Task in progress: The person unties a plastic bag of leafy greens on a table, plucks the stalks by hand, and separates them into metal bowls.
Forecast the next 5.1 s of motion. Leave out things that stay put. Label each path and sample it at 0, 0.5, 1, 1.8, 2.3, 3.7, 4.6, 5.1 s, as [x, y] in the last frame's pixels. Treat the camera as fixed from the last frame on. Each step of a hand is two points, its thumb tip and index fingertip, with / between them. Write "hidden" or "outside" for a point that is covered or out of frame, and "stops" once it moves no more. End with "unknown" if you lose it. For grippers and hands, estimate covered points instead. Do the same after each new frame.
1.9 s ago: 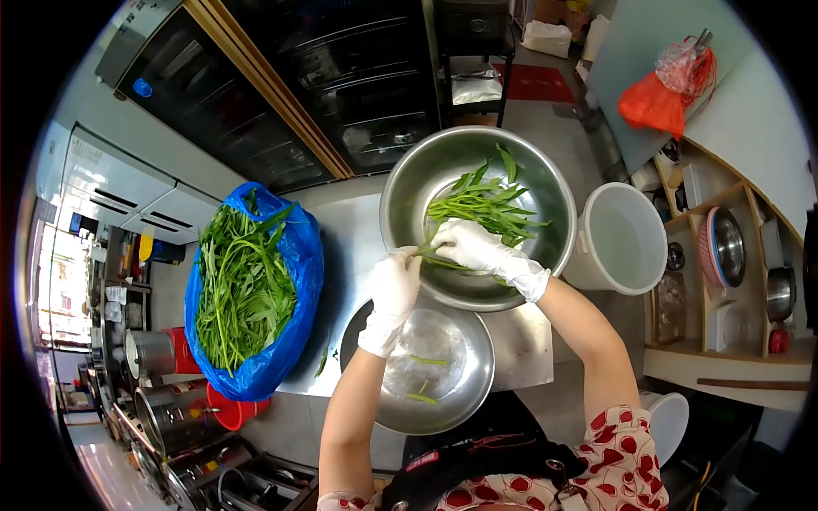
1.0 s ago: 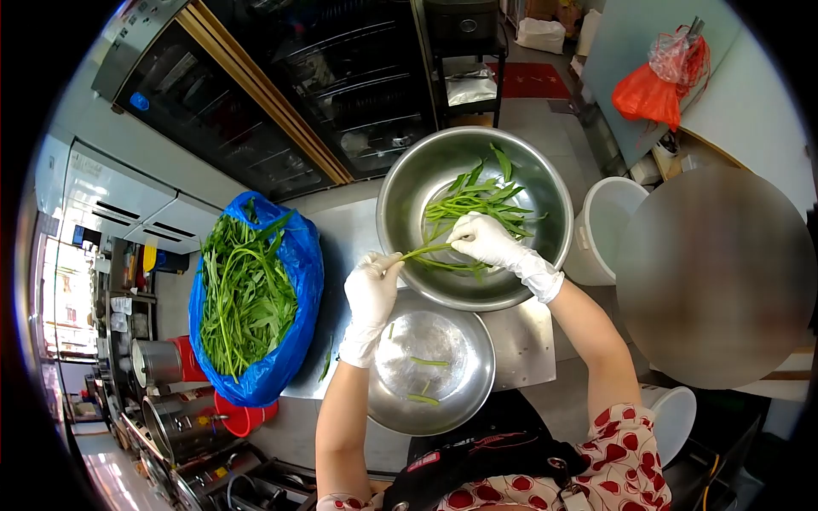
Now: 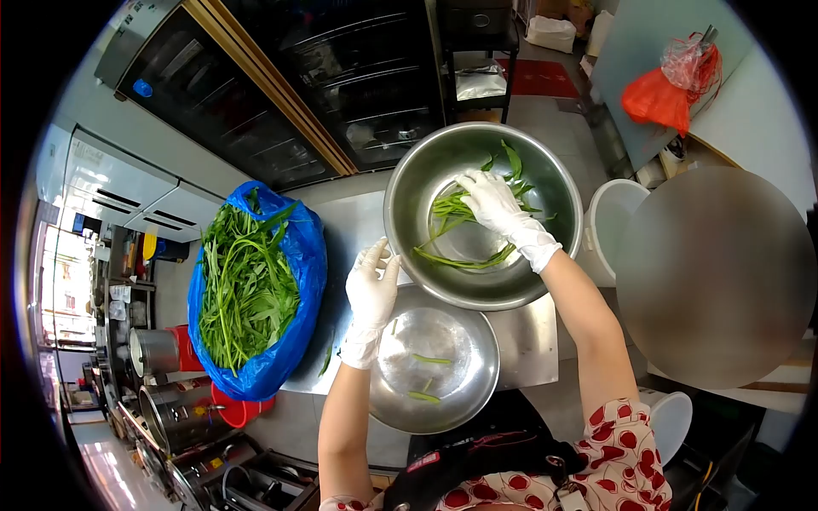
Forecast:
thin branching green stalk: [458, 263] [446, 261] [453, 262] [441, 247] [437, 244] hidden hidden hidden
long curved leafy stalk: hidden hidden hidden hidden hidden [207, 298] [211, 285] [189, 302]
left hand: [396, 260]/[385, 241] [392, 260]/[388, 246] [413, 263]/[420, 253] [399, 254]/[404, 247] [400, 252]/[406, 246] [234, 365]/[226, 360] [227, 364]/[231, 356] [207, 396]/[211, 389]
right hand: [463, 193]/[461, 180] [466, 267]/[464, 266] [474, 244]/[471, 240] [473, 241]/[468, 239] [502, 208]/[497, 211] [403, 249]/[402, 243] [341, 340]/[341, 330] [335, 356]/[335, 344]

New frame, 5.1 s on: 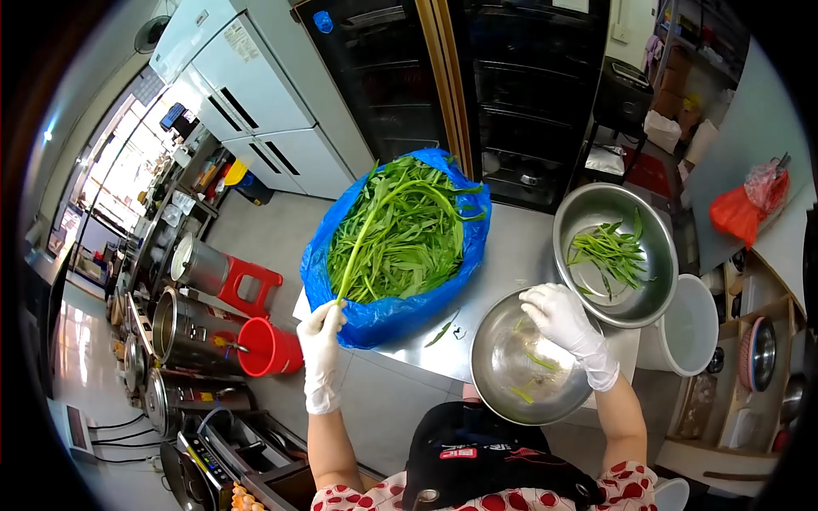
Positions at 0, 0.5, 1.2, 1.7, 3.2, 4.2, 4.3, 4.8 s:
long curved leafy stalk: [381, 207] [490, 268] [561, 310] [563, 326] [613, 304] [578, 335] [560, 341] [504, 320]
bushy leafy green stalk: hidden hidden hidden hidden hidden [378, 247] [374, 253] [450, 264]
left hand: [337, 307]/[343, 304] [395, 379]/[403, 377] [462, 372]/[465, 380] [496, 371]/[499, 381] [519, 360]/[524, 350] [351, 265]/[352, 261] [350, 275]/[350, 269] [443, 316]/[443, 302]
right hand: [528, 307]/[527, 298] [587, 276]/[581, 259] [634, 279]/[627, 279] [572, 326]/[573, 315] [627, 272]/[618, 270] [558, 295]/[555, 295] [526, 298]/[526, 299] [461, 267]/[466, 271]

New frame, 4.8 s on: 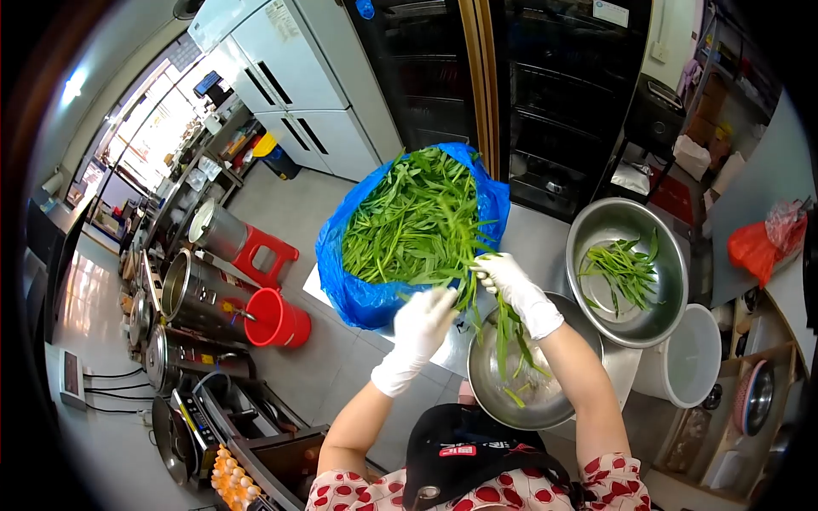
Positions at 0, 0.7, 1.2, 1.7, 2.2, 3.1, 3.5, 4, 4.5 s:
long curved leafy stalk: [506, 319] [539, 311] [546, 322] [538, 334] [545, 334] [608, 329] [602, 341] [608, 339] hidden
bushy leafy green stalk: [460, 255] [496, 245] [500, 259] [494, 274] [500, 267] [577, 262] [543, 288] [548, 306] [551, 315]
left hand: [446, 306]/[448, 291] [412, 291]/[412, 281] [473, 289]/[470, 284] [491, 289]/[485, 288] [477, 291]/[478, 293] [465, 286]/[468, 272] [496, 261]/[499, 236] [507, 278]/[509, 270] [519, 284]/[519, 279]
right hand: [472, 261]/[476, 265] [506, 252]/[508, 252] [507, 262]/[511, 266] [496, 273]/[502, 279] [508, 273]/[511, 275] [587, 275]/[587, 273] [563, 309]/[556, 302] [582, 288]/[579, 285] [528, 289]/[528, 282]

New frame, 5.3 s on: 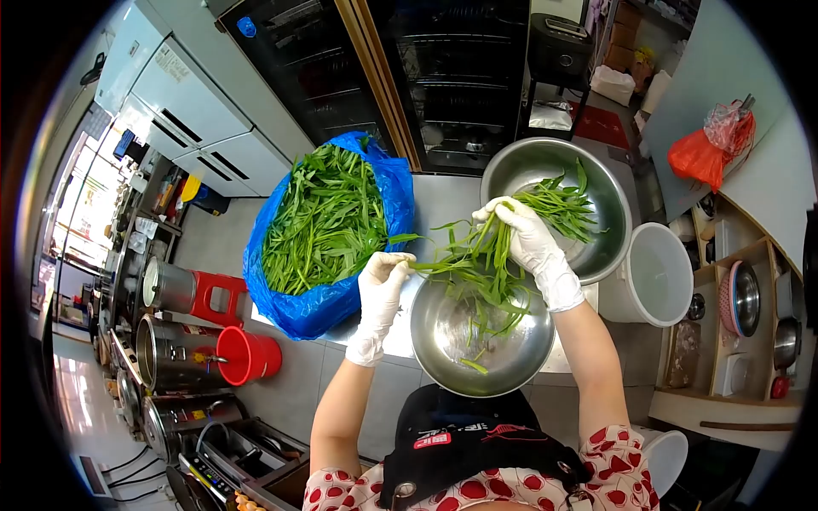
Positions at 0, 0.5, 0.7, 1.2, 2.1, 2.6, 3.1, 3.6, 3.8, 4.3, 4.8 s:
bushy leafy green stalk: [476, 266] [479, 276] [466, 276] [462, 273] [474, 291] [458, 294] [429, 280] [445, 261] [465, 253] [471, 260] [446, 268]
left hand: [405, 264]/[404, 261] [401, 266]/[400, 264] [404, 260]/[402, 260] [411, 249]/[411, 250] [443, 260]/[432, 248] [426, 263]/[427, 253] [392, 247]/[394, 237] [393, 261]/[399, 253] [392, 258]/[396, 250] [420, 263]/[424, 246] [371, 269]/[371, 261]
right hand: [499, 207]/[490, 210] [547, 200]/[537, 204] [477, 246]/[476, 245] [451, 267]/[447, 264] [449, 264]/[448, 267] [446, 268]/[447, 269] [449, 257]/[448, 254] [437, 263]/[440, 257] [460, 258]/[463, 251] [467, 258]/[468, 249] [533, 247]/[533, 249]

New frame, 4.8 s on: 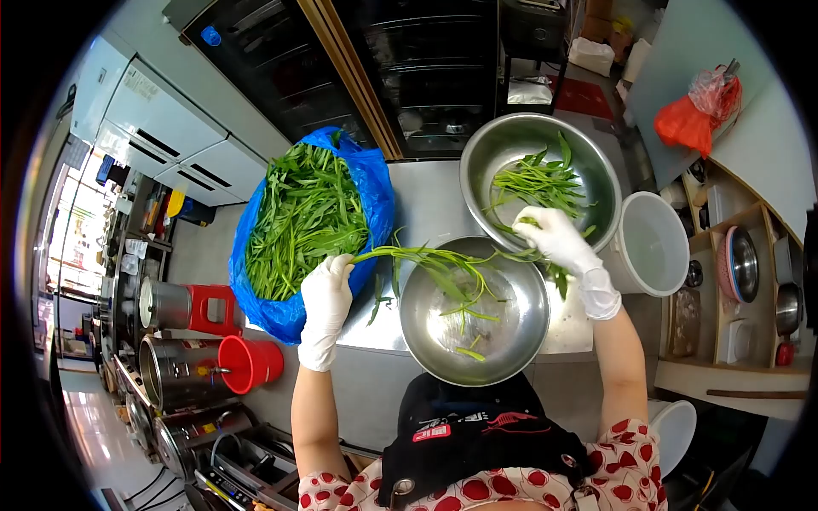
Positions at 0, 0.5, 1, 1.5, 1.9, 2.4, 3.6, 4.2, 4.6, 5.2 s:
bushy leafy green stalk: [428, 258] [433, 262] [438, 259] [453, 260] [446, 270] [463, 273] [458, 265] [565, 184] [537, 203] [537, 203]
long sparse-leaved green stalk: hidden hidden hidden hidden hidden hidden hidden hidden [285, 249] [255, 269]
left hand: [351, 267]/[350, 259] [359, 273]/[356, 265] [367, 268]/[366, 260] [369, 276]/[369, 269] [379, 277]/[376, 268] [402, 287]/[400, 280] [423, 269]/[434, 268] [440, 319]/[440, 291] [283, 270]/[275, 276] [262, 310]/[268, 315]
right hand: [517, 229]/[517, 231] [472, 260]/[469, 254] [471, 264]/[469, 259] [492, 234]/[489, 237] [460, 259]/[458, 250] [459, 262]/[457, 258] [450, 253]/[448, 243] [523, 187]/[523, 186] [501, 202]/[500, 182] [454, 220]/[453, 211]

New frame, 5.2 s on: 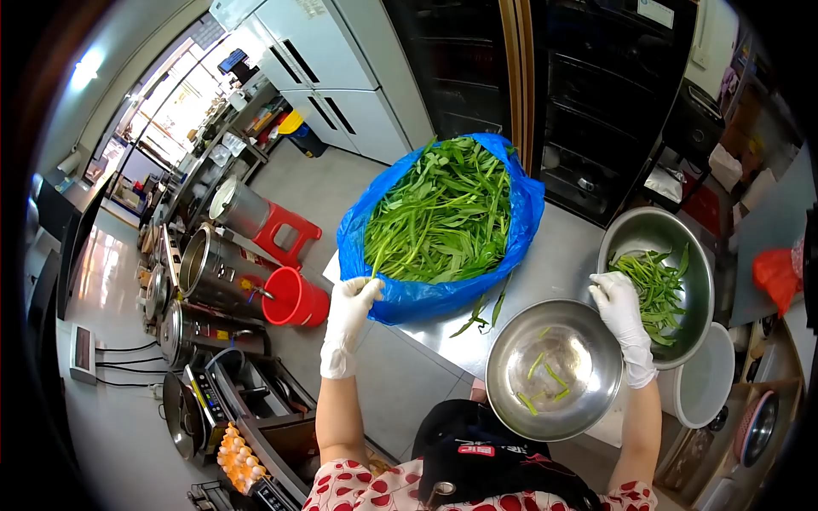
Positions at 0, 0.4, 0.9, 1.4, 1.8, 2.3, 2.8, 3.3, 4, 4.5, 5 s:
long sparse-leaved green stalk: [390, 240] [356, 254] [420, 260] [525, 300] [532, 306] [544, 299] [543, 304] [533, 315] [548, 326] [551, 333] [548, 343]
left hand: [378, 283]/[380, 289] [336, 317]/[332, 307] [373, 332]/[369, 317] [463, 349]/[469, 335] [460, 317]/[462, 309] [488, 311]/[478, 284] [503, 304]/[500, 285] [492, 303]/[490, 297] [512, 322]/[514, 292] [517, 335]/[518, 336] [534, 345]/[542, 345]
right hand: [593, 290]/[595, 281] [550, 304]/[550, 296] [523, 317]/[520, 302] [560, 307]/[563, 295] [574, 312]/[578, 309] [578, 320]/[579, 320] [572, 329]/[573, 327] [562, 336]/[564, 334] [577, 340]/[578, 337] [582, 326]/[583, 319] [595, 317]/[586, 318]

